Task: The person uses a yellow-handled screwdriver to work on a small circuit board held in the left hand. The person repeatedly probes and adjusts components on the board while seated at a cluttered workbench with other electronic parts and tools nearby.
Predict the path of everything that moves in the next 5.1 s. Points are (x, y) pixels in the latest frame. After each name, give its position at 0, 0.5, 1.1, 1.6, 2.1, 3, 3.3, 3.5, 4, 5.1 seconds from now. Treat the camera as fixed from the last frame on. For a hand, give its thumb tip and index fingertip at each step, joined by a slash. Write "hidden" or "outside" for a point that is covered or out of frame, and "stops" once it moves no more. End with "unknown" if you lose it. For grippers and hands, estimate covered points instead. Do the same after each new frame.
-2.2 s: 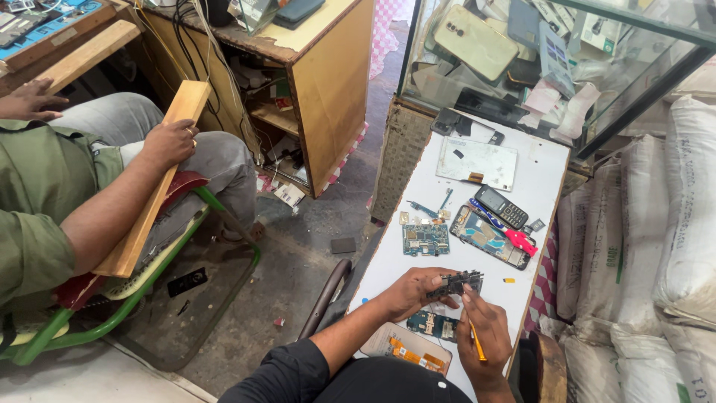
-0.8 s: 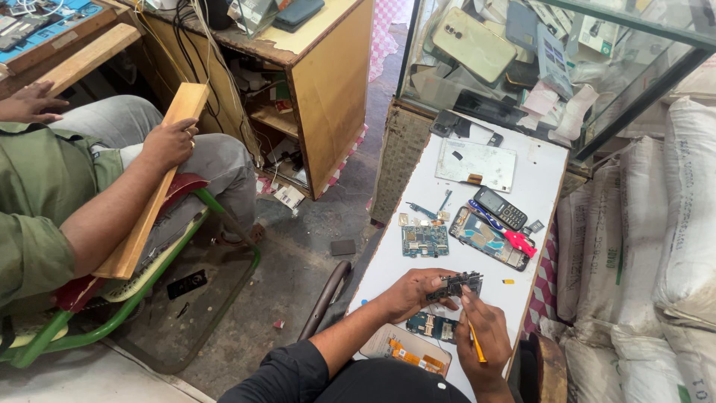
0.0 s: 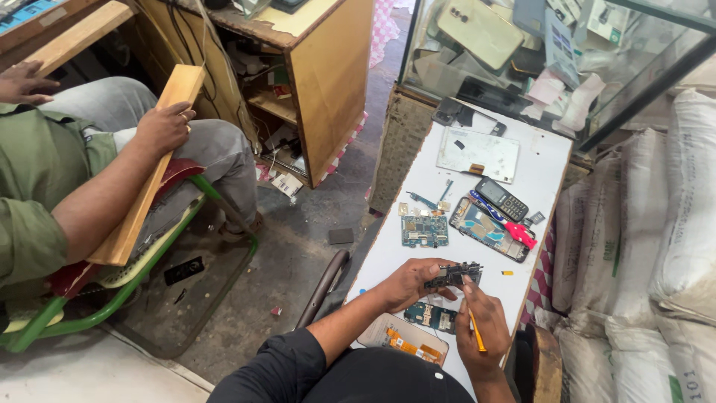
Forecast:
yellow-handled screwdriver: (474, 326) (477, 323) (481, 326) (478, 323) (479, 319) (481, 318) (481, 318) (481, 319) (479, 316) (481, 313)
dark blue circuit board: (454, 275) (454, 274) (463, 278) (464, 277) (460, 273) (462, 276) (462, 272) (462, 273) (463, 273) (469, 271)

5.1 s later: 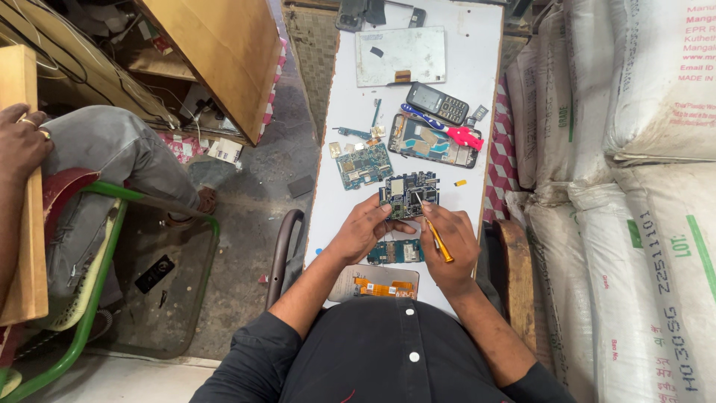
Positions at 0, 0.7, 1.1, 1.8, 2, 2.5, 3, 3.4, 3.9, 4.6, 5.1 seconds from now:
yellow-handled screwdriver: (434, 234) (432, 239) (455, 232) (469, 216) (465, 216) (447, 212) (447, 214) (467, 221) (455, 231) (463, 253) (438, 241)
large teal-green circuit board: (364, 167) (364, 167) (364, 167) (364, 167) (364, 167) (365, 173) (378, 175) (422, 209) (414, 205) (406, 206) (406, 205)
left hand: (387, 204)/(408, 200) (392, 209)/(409, 201) (389, 202)/(406, 195) (367, 194)/(361, 169) (356, 199)/(344, 159) (361, 196)/(351, 175) (361, 183)/(360, 180) (402, 234)/(417, 226) (403, 211)/(406, 175) (386, 203)/(402, 174) (374, 186)/(405, 178)
right hand: (423, 223)/(424, 207) (420, 227)/(418, 211) (442, 222)/(441, 205) (441, 209)/(442, 199) (441, 208)/(441, 198) (430, 212)/(430, 186) (428, 212)/(428, 196) (453, 211)/(446, 198) (428, 221)/(431, 208) (459, 243)/(442, 209) (429, 233)/(415, 219)

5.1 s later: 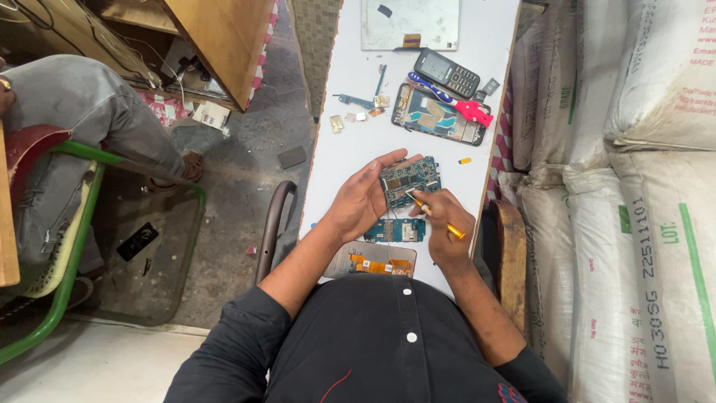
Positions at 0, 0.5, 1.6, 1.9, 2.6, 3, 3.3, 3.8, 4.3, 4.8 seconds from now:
yellow-handled screwdriver: (440, 219) (427, 220) (424, 219) (430, 217) (432, 193) (421, 223) (428, 224) (436, 214) (475, 208) (461, 168)
left hand: (375, 160)/(408, 152) (385, 170)/(407, 155) (388, 174)/(409, 157) (388, 175)/(410, 157) (390, 178)/(411, 160) (389, 174)/(410, 159) (387, 173)/(407, 156) (390, 199)/(411, 160) (390, 186)/(405, 151) (409, 191)/(417, 189)
right hand: (432, 211)/(416, 196) (406, 209)/(410, 201) (408, 207)/(411, 200) (412, 203)/(416, 198) (411, 192)/(413, 183) (406, 208)/(407, 199) (412, 208)/(415, 198) (421, 206)/(419, 188) (452, 195)/(461, 185) (425, 167)/(440, 156)

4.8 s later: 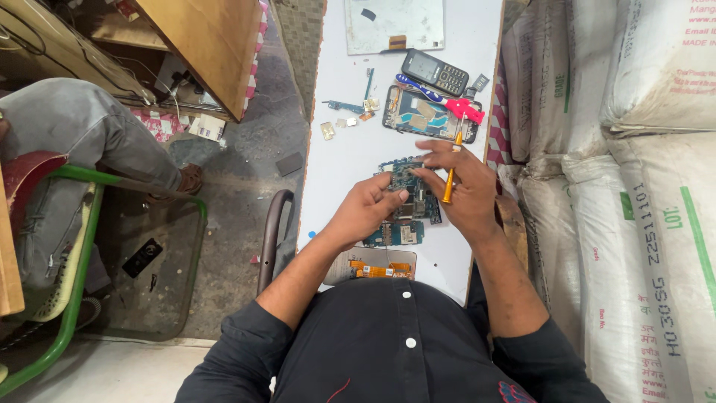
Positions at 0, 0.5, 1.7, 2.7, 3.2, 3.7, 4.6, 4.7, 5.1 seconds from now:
yellow-handled screwdriver: (453, 171) (441, 228) (435, 227) (427, 230) (420, 238) (411, 236) (433, 224) stops
large teal-green circuit board: (411, 188) (396, 170) (383, 176) (384, 178) (383, 177) (382, 176) (387, 181) stops
left hand: (405, 195)/(412, 193) (389, 176)/(403, 170) (389, 190)/(378, 142) (391, 195)/(386, 149) (392, 189)/(382, 148) (391, 192)/(381, 146) (395, 194)/(391, 143) (394, 192)/(398, 150) (393, 194)/(403, 175)
right hand: (417, 172)/(432, 160) (438, 230)/(423, 197) (424, 215)/(418, 204) (411, 213)/(410, 204) (404, 222)/(400, 204) (398, 222)/(396, 203) (420, 214)/(424, 202) stops

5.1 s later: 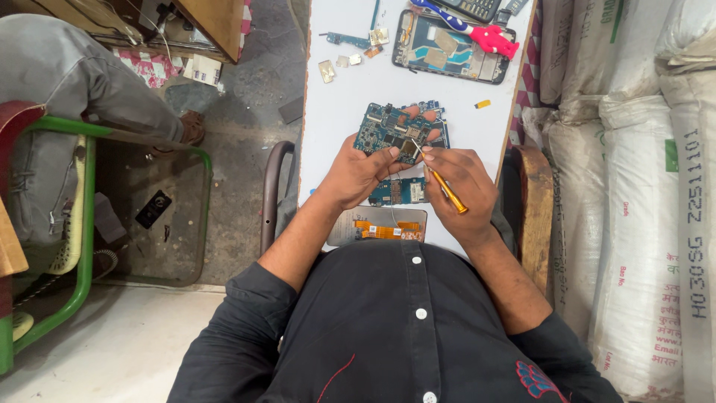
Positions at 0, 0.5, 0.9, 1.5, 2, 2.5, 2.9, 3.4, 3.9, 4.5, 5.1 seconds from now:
yellow-handled screwdriver: (442, 182) (432, 189) (427, 186) (426, 188) (434, 186) (457, 177) (476, 168) (480, 163) (479, 163) (468, 176) (479, 159)
large teal-green circuit board: (390, 133) (392, 132) (393, 132) (393, 132) (392, 134) (393, 137) (400, 138) (404, 132) (402, 133) (402, 132) (407, 140)
left hand: (397, 147)/(409, 123) (405, 151)/(391, 83) (404, 152)/(399, 92) (407, 151)/(399, 94) (406, 155)/(401, 94) (403, 158)/(401, 95) (405, 156)/(413, 115) (402, 145)/(414, 123) (401, 146)/(410, 122) (399, 141)/(408, 116) (406, 149)/(415, 125)
right hand: (426, 169)/(428, 160) (420, 171)/(418, 155) (418, 169)/(414, 153) (419, 168)/(413, 152) (422, 170)/(416, 155) (437, 164)/(442, 149) (457, 164)/(457, 150) (461, 163)/(458, 152) (461, 165)/(458, 154) (448, 169)/(450, 159) (459, 157)/(455, 153)

